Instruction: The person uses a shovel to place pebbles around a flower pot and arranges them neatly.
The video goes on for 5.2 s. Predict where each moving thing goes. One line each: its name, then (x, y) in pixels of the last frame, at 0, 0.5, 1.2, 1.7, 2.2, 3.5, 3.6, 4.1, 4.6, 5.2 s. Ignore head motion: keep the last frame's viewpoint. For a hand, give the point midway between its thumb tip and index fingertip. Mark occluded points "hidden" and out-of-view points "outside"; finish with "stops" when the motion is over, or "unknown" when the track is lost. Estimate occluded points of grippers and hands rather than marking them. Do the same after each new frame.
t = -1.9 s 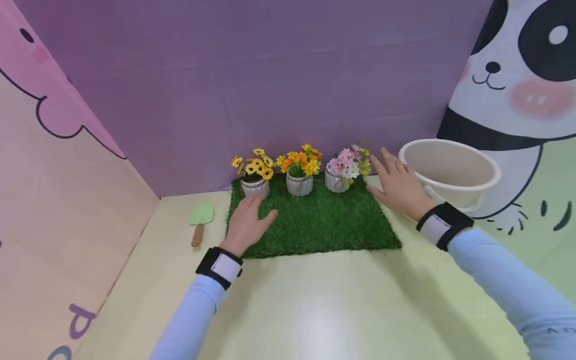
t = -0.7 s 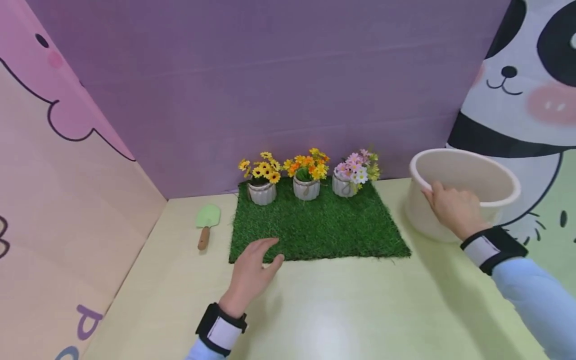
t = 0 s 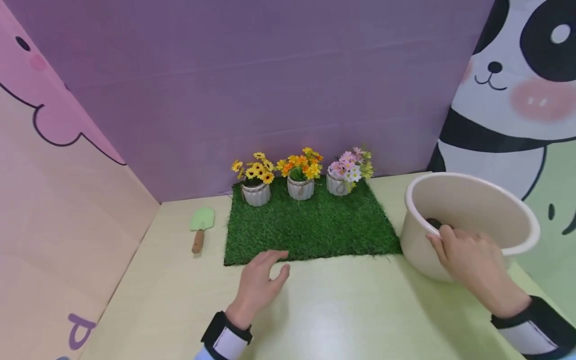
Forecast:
white plastic bucket: (466, 226) (464, 243) (422, 248) (419, 251) (421, 252) (367, 266) (362, 267) (327, 272) (285, 283) (247, 288)
left hand: (290, 259) (297, 264) (369, 243) (382, 253) (381, 254) (322, 237) (318, 239) (282, 243) (242, 252) (205, 267)
right hand: (439, 240) (434, 266) (398, 279) (415, 253) (434, 209) (387, 218) (382, 219) (352, 221) (319, 229) (286, 237)

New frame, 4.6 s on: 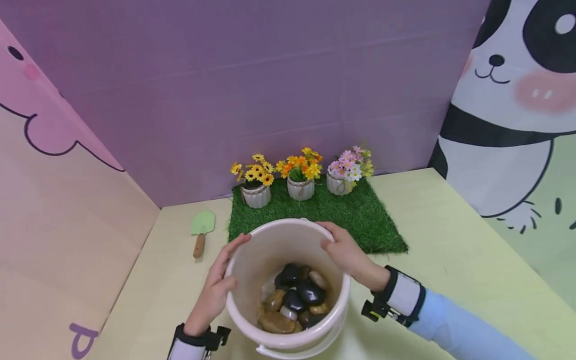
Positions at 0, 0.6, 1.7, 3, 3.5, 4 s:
white plastic bucket: (287, 288) (249, 295) (236, 300) stops
green shovel with wooden handle: (202, 231) (202, 231) (202, 231) (207, 226) (189, 154) (260, 161)
left hand: (243, 258) (206, 275) (181, 264) (201, 226) (187, 163) (250, 174)
right hand: (320, 232) (287, 241) (269, 242) (321, 244) (314, 220) (261, 204)

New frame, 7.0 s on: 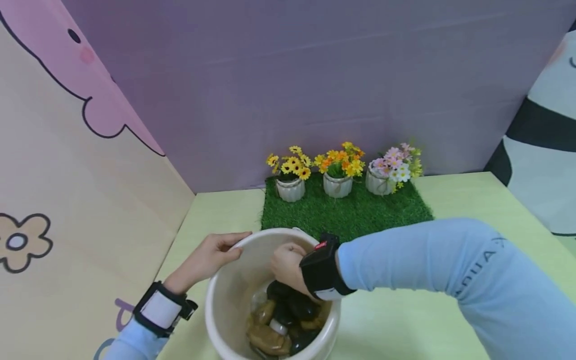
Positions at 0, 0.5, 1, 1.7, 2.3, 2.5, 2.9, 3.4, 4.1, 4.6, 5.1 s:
green shovel with wooden handle: hidden hidden (310, 302) (292, 321) (277, 322) (272, 320) (265, 306) (259, 296) (283, 269) (306, 243) (346, 221)
round tan pebble: hidden hidden hidden hidden hidden (239, 329) (230, 310) (224, 288) (252, 256) (276, 228) (318, 204)
long brown pebble: hidden hidden hidden hidden (275, 341) (255, 336) (241, 320) (234, 300) (262, 270) (287, 243) (327, 217)
oval pale gray pebble: hidden hidden hidden hidden (292, 341) (270, 343) (256, 330) (246, 313) (279, 280) (302, 253) (339, 229)

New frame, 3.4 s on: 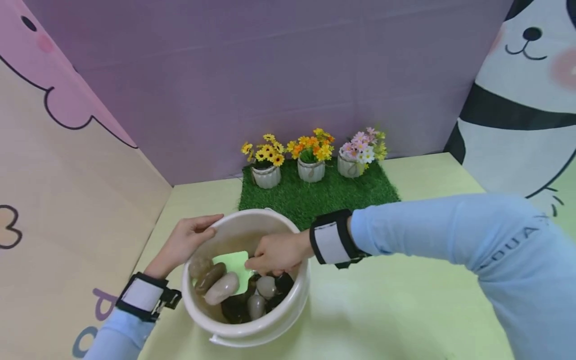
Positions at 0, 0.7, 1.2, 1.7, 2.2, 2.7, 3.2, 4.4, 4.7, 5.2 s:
green shovel with wooden handle: (232, 270) (254, 244) (274, 220) (312, 200) (340, 193) (351, 196) (372, 194) (378, 182) (386, 173) (297, 159)
round tan pebble: (201, 268) (224, 236) (244, 210) (283, 186) (319, 179) (334, 182) (356, 182) (347, 182) stops
long brown pebble: (211, 278) (235, 247) (254, 223) (291, 198) (325, 189) (337, 192) (359, 189) (354, 187) stops
oval pale gray pebble: (221, 288) (250, 255) (267, 232) (302, 208) (334, 198) (345, 200) (365, 197) (363, 192) stops
right hand: (258, 272) (283, 249) (301, 230) (333, 211) (357, 205) (365, 207) (385, 205) (394, 188) (404, 181) (326, 168)

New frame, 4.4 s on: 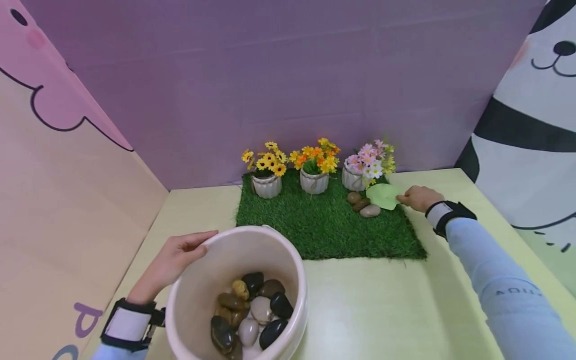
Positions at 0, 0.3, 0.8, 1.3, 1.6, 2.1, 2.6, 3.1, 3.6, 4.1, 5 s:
green shovel with wooden handle: (385, 197) (395, 188) (300, 175) (237, 270) (244, 276) (258, 328) (246, 328) (226, 310) (218, 297) (246, 258) (328, 198)
glossy black pebble: hidden hidden hidden hidden hidden (264, 341) (250, 342) (217, 328) (209, 308) (239, 266) (321, 200)
small whitish pebble: hidden hidden hidden hidden hidden hidden hidden (194, 317) (186, 295) (212, 261) (301, 194)
right hand: (403, 204) (413, 198) (331, 186) (255, 265) (258, 267) (275, 315) (268, 311) (257, 298) (254, 290) (272, 259) (355, 203)

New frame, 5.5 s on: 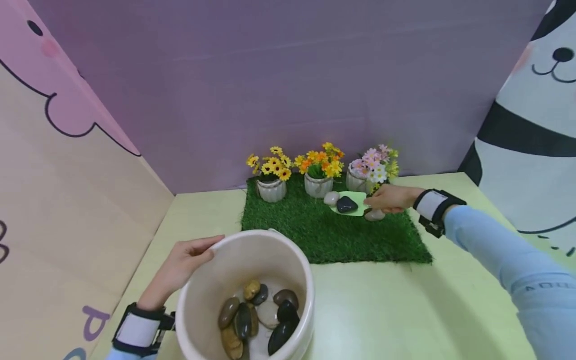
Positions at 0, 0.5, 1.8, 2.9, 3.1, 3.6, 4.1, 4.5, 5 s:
green shovel with wooden handle: (353, 203) (360, 203) (336, 212) (250, 272) (250, 277) (242, 296) (248, 313) (255, 307) (256, 306)
right hand: (376, 207) (381, 205) (367, 217) (269, 270) (269, 273) (266, 284) (269, 301) (273, 293) (269, 289)

